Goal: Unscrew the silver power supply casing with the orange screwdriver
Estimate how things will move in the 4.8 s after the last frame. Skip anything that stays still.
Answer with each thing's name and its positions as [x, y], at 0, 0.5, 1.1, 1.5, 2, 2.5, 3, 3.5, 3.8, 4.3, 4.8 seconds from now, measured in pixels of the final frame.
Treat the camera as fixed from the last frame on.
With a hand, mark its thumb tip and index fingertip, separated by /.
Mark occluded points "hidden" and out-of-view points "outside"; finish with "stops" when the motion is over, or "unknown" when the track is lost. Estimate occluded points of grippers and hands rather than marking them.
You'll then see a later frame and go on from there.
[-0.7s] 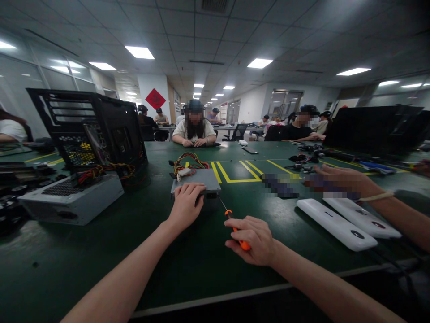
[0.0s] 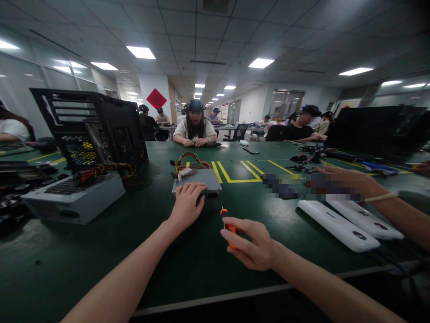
right hand: [234, 248]/[225, 236] [230, 256]/[226, 241] [226, 258]/[229, 241] [224, 261]/[227, 240] [224, 263]/[224, 242] [223, 263]/[221, 244] [223, 263]/[219, 243] [224, 263]/[218, 244] [227, 264]/[221, 240] [226, 260]/[221, 240] [227, 259]/[219, 239]

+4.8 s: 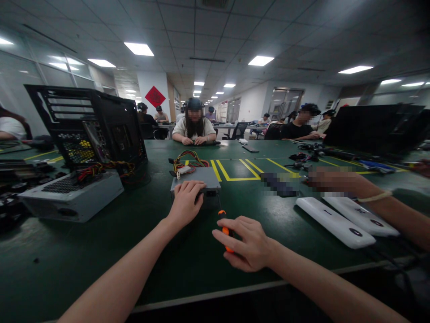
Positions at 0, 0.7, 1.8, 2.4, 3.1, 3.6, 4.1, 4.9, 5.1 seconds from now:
orange and black screwdriver: [224, 225] [228, 225] [234, 219] [233, 222] [235, 215] [236, 212] [235, 215] [234, 217] [238, 208]
left hand: [201, 195]/[207, 188] [201, 195]/[207, 188] [201, 195]/[207, 188] [201, 194]/[207, 188] [201, 195]/[207, 188] [201, 195]/[207, 188] [204, 199]/[211, 190] [206, 210]/[219, 198] [206, 206]/[214, 200]
right hand: [225, 256]/[217, 236] [223, 255]/[228, 237] [232, 232]/[228, 233] [231, 237]/[226, 235] [234, 226]/[226, 222] [236, 223]/[230, 220] [235, 227]/[230, 223] [233, 224]/[227, 222] [236, 219]/[233, 215]

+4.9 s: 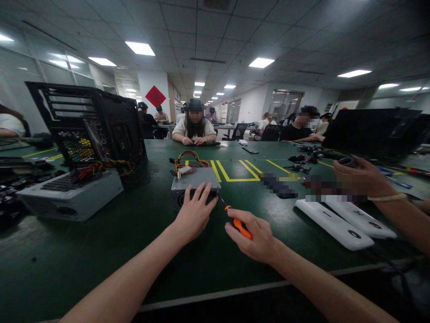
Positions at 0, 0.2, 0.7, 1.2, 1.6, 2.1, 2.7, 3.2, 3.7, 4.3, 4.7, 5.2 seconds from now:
orange and black screwdriver: [234, 217] [239, 209] [237, 212] [229, 221] [229, 221] [230, 220] [230, 221] [231, 222] [231, 222] [229, 222] [228, 222] [233, 217]
left hand: [207, 210]/[219, 198] [206, 206]/[214, 200] [203, 196]/[204, 188] stops
right hand: [234, 225]/[228, 223] [237, 219]/[234, 215] [238, 220]/[236, 217] [233, 247]/[225, 234] [234, 249]/[224, 230] [235, 246]/[226, 226] [233, 248]/[231, 228] [231, 249]/[232, 227] [233, 249]/[231, 225] [234, 249]/[225, 230] [234, 250]/[227, 229] [234, 233]/[228, 226]

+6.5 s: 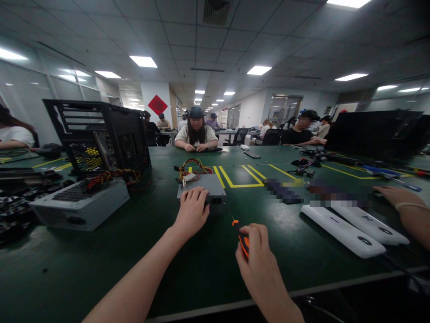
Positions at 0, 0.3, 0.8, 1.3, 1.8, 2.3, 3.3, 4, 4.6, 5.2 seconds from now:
orange and black screwdriver: [239, 232] [244, 229] [245, 229] [247, 224] [247, 225] [243, 227] [241, 230] [244, 232] [235, 224] [234, 227]
right hand: [241, 236]/[240, 232] [244, 236]/[242, 228] [247, 236]/[244, 227] [251, 234]/[249, 226] [250, 235]/[250, 224] [249, 237]/[245, 225] [245, 239]/[239, 226] [250, 239]/[241, 230] [243, 238]/[233, 225] [241, 240]/[231, 228]

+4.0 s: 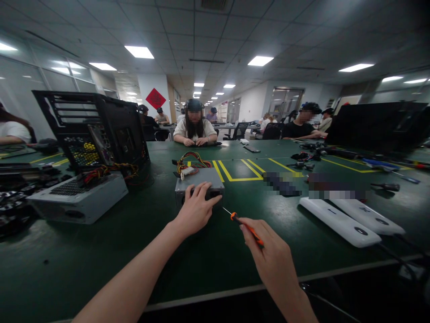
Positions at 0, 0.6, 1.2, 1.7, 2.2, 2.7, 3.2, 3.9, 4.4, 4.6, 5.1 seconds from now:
orange and black screwdriver: [241, 223] [232, 216] [231, 219] [221, 228] [222, 222] [223, 222] [220, 223] [226, 220] [223, 219] [219, 221] [224, 221]
left hand: [209, 204]/[221, 195] [202, 196]/[209, 186] stops
right hand: [247, 229]/[238, 221] [240, 229]/[230, 217] [238, 231]/[228, 219] [227, 241]/[214, 235] [224, 231]/[220, 231] [225, 239]/[215, 228] [225, 245]/[220, 230] [230, 232]/[224, 229] [226, 236]/[217, 228] [224, 236]/[217, 228] [225, 234]/[222, 224]

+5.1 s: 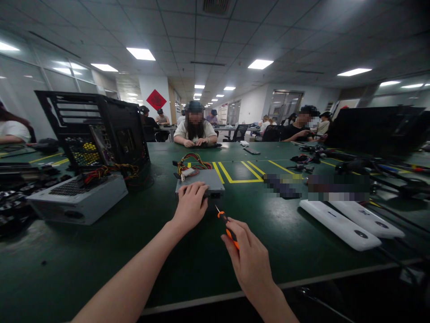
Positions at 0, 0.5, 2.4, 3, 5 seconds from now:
orange and black screwdriver: [226, 223] [225, 225] hidden [228, 202] [138, 217]
silver power supply with colored cables: [200, 187] [200, 187] [202, 192] [200, 193] [96, 233]
left hand: [205, 198]/[210, 188] [206, 198]/[210, 189] [188, 184]/[188, 186] [183, 185]/[184, 187] unknown

